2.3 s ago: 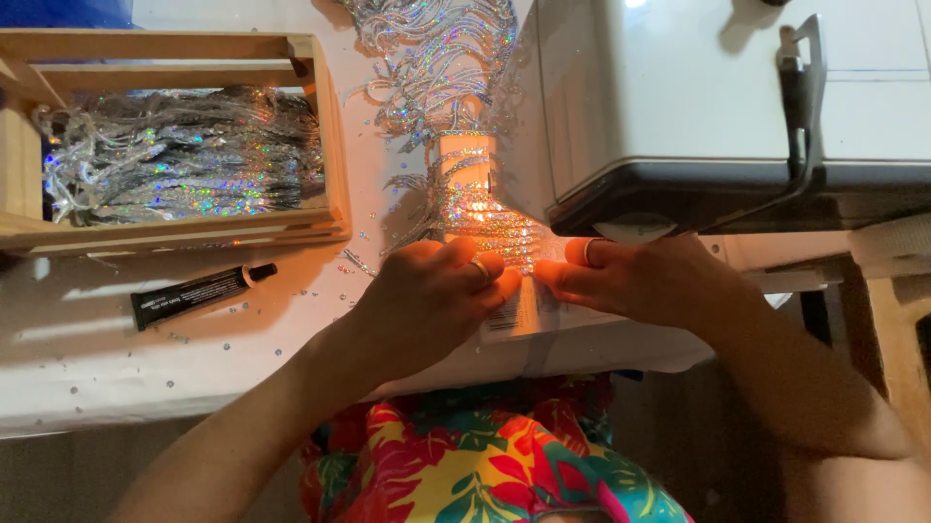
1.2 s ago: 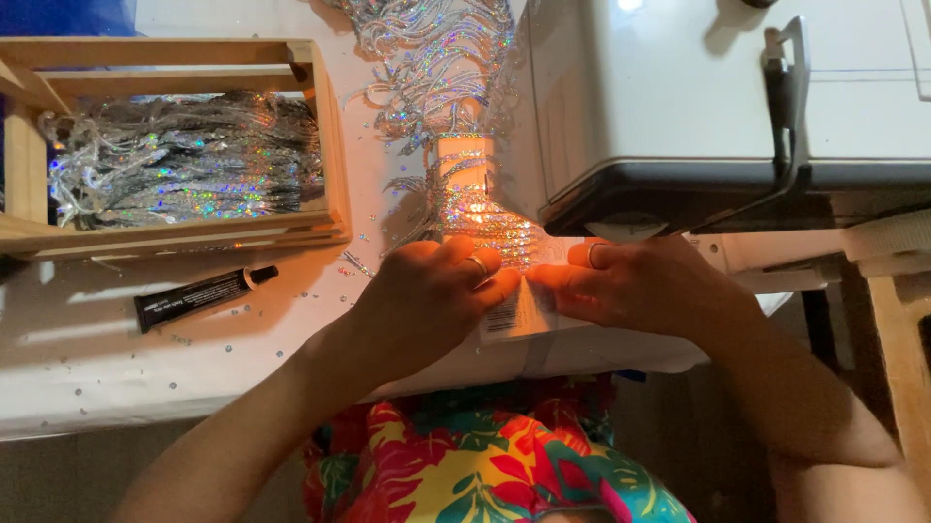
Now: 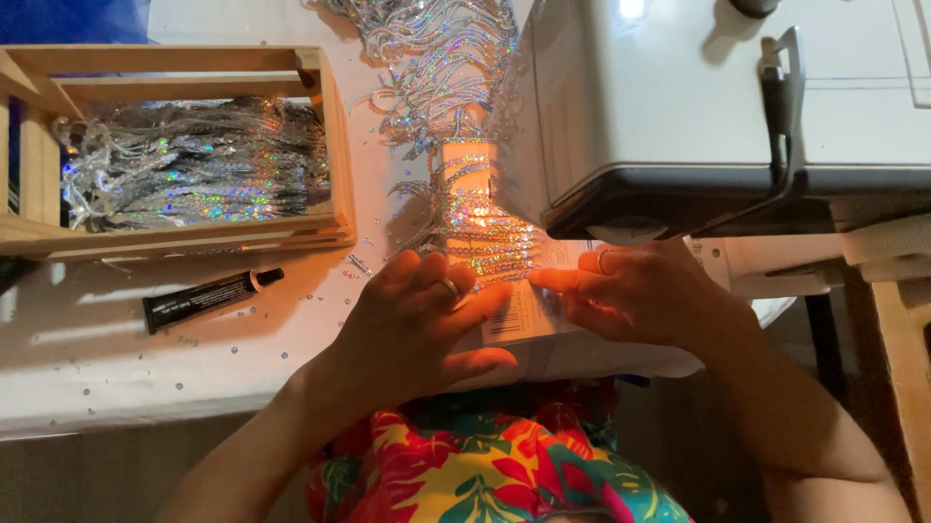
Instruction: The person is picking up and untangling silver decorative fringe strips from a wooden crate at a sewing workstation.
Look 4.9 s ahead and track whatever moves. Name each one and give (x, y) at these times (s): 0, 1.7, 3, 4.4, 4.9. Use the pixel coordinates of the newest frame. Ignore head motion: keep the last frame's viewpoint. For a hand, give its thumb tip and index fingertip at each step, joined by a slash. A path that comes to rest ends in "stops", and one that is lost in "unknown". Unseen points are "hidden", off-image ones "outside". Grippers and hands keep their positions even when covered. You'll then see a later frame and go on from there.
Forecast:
silver sequin fringe strip: hidden hidden (75, 135) (441, 372) (515, 342)
left hand: (515, 364)/(500, 295) (294, 204)/(297, 189) (57, 112)/(60, 86) (412, 388)/(397, 380) (482, 347)/(485, 345)
right hand: (567, 301)/(540, 276) (721, 427)/(731, 423) (668, 446)/(694, 436) (470, 387)/(459, 384) (546, 350)/(554, 333)

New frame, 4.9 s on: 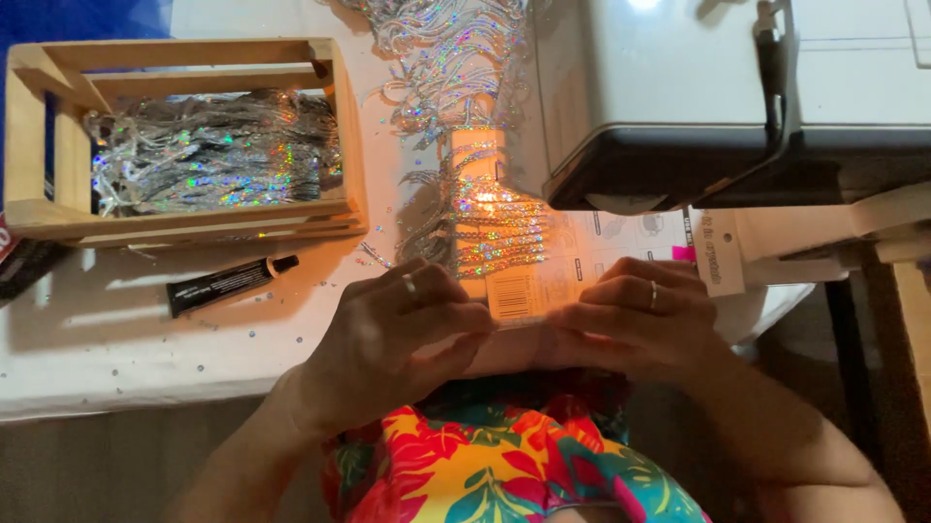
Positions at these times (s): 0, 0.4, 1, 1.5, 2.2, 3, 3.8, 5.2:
silver sequin fringe strip: (516, 323) (537, 275) (535, 268) (534, 267) (507, 269) stops
left hand: (485, 327)/(487, 324) (510, 280)/(518, 284) (475, 281)/(512, 284) (471, 279)/(505, 287) (445, 284)/(454, 289) (163, 150)/(168, 140) (282, 191)/(286, 187) (34, 69)/(43, 64)
right hand: (548, 330)/(556, 314) (561, 274)/(582, 282) (590, 266)/(559, 270) (572, 284)/(555, 273) (577, 284)/(551, 271) (602, 277)/(559, 268) (594, 279)/(558, 266) (603, 355)/(651, 354)

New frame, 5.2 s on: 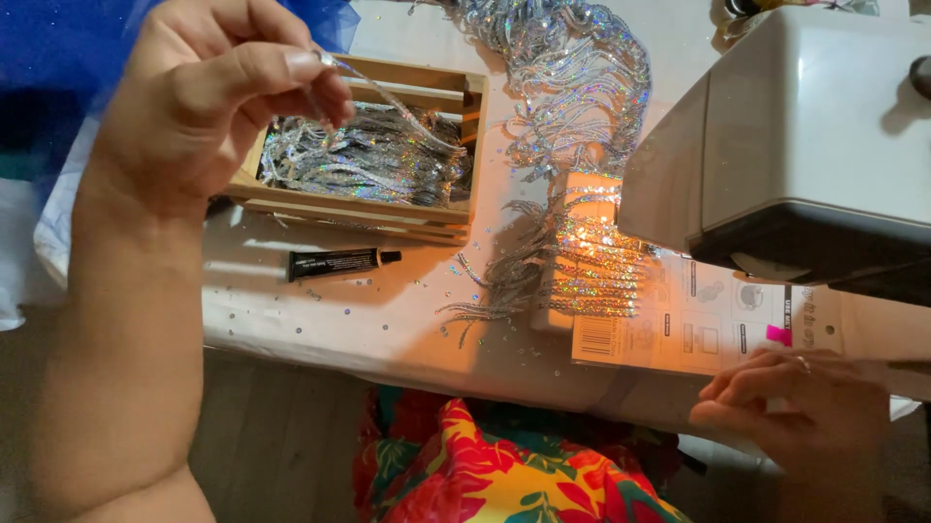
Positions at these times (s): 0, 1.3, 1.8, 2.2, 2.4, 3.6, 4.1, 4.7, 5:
silver sequin fringe strip: (384, 96) (482, 305) (480, 306) (537, 340) (586, 331) (636, 326) (637, 325) (629, 318) (633, 318)
left hand: (314, 74)/(317, 71) (447, 269)/(461, 264) (441, 270)/(466, 253) (502, 315)/(494, 322) (542, 328)/(534, 335) (639, 346)/(607, 352) (639, 347)/(601, 352) (624, 347)/(625, 326) (622, 348)/(624, 322)
right hand: (683, 408)/(736, 419) (504, 375)/(516, 345) (512, 363)/(510, 359) (580, 358)/(580, 357) (636, 344)/(638, 342) (643, 337)/(660, 339) (643, 339)/(656, 340) (670, 337)/(688, 344) (666, 348)/(682, 367)

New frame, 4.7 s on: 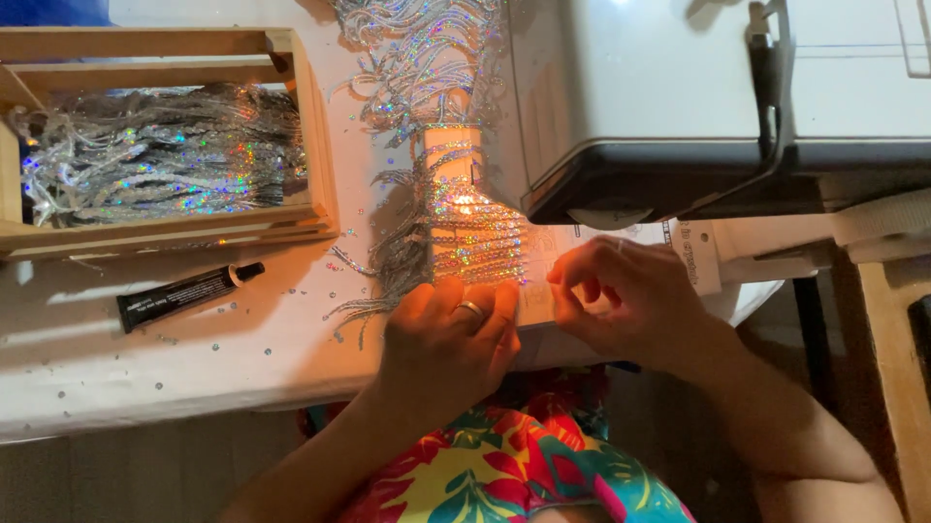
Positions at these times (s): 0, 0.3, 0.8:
silver sequin fringe strip: (512, 283) (516, 282) (486, 291)
left hand: (512, 316)/(511, 292) (511, 317)/(508, 288) (491, 325)/(487, 303)
right hand: (557, 292)/(574, 295) (554, 306)/(572, 323) (549, 312)/(565, 314)

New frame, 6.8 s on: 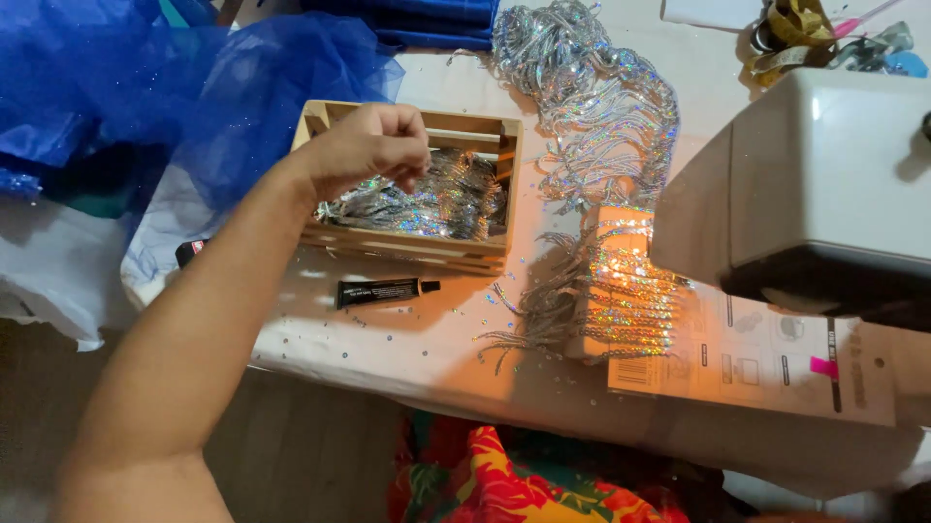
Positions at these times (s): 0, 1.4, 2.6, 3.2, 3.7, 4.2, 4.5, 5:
silver sequin fringe strip: (429, 171) (616, 415) (661, 362) (662, 359) (622, 358) stops
left hand: (431, 161)/(421, 161) (604, 422)/(621, 403) (614, 355)/(641, 367) (607, 352)/(638, 369) (568, 357)/(585, 337) (464, 317)/(470, 296) (403, 196)/(411, 192) (457, 228)/(460, 222)
right hand: outside/(843, 518) (656, 431)/(667, 432) (685, 378)/(689, 374) (682, 379)/(678, 370) (679, 378)/(672, 366) (692, 387)/(667, 367) (698, 387)/(668, 366) (700, 385)/(669, 367)

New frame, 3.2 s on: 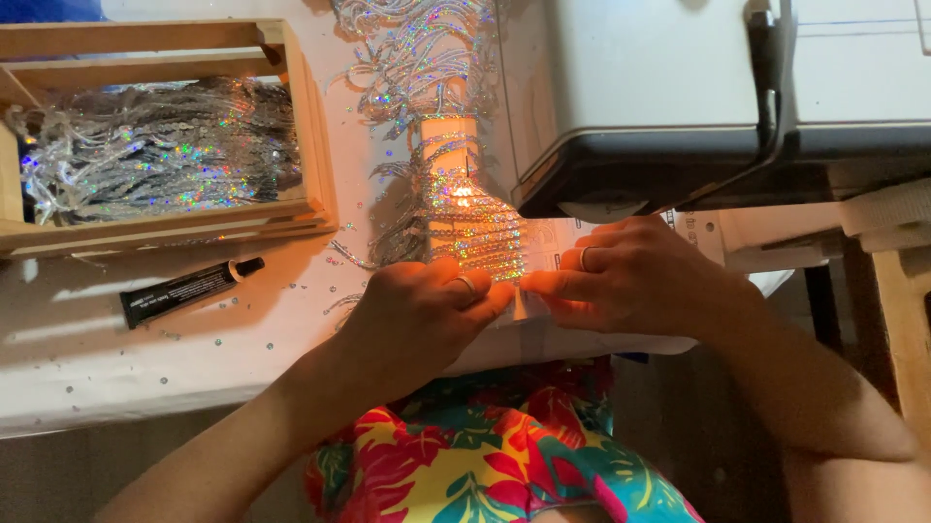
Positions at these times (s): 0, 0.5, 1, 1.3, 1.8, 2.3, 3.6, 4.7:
silver sequin fringe strip: (516, 283) (477, 294) (483, 294) stops
silver sequin fringe strip: hidden hidden hidden hidden hidden (270, 161) outside (469, 383)
left hand: (460, 291)/(495, 300) (419, 309)/(431, 282) (289, 295)/(283, 270) (98, 160)/(107, 153) (255, 183)/(260, 173) (251, 172)/(249, 171) outside (449, 393)/(437, 400)
right hand: (541, 297)/(535, 289) (539, 297)/(529, 288) (554, 300)/(526, 288) (562, 297)/(530, 284) (562, 295)/(530, 285) (574, 302)/(560, 289) (566, 385)/(578, 361) (488, 369)/(500, 371)

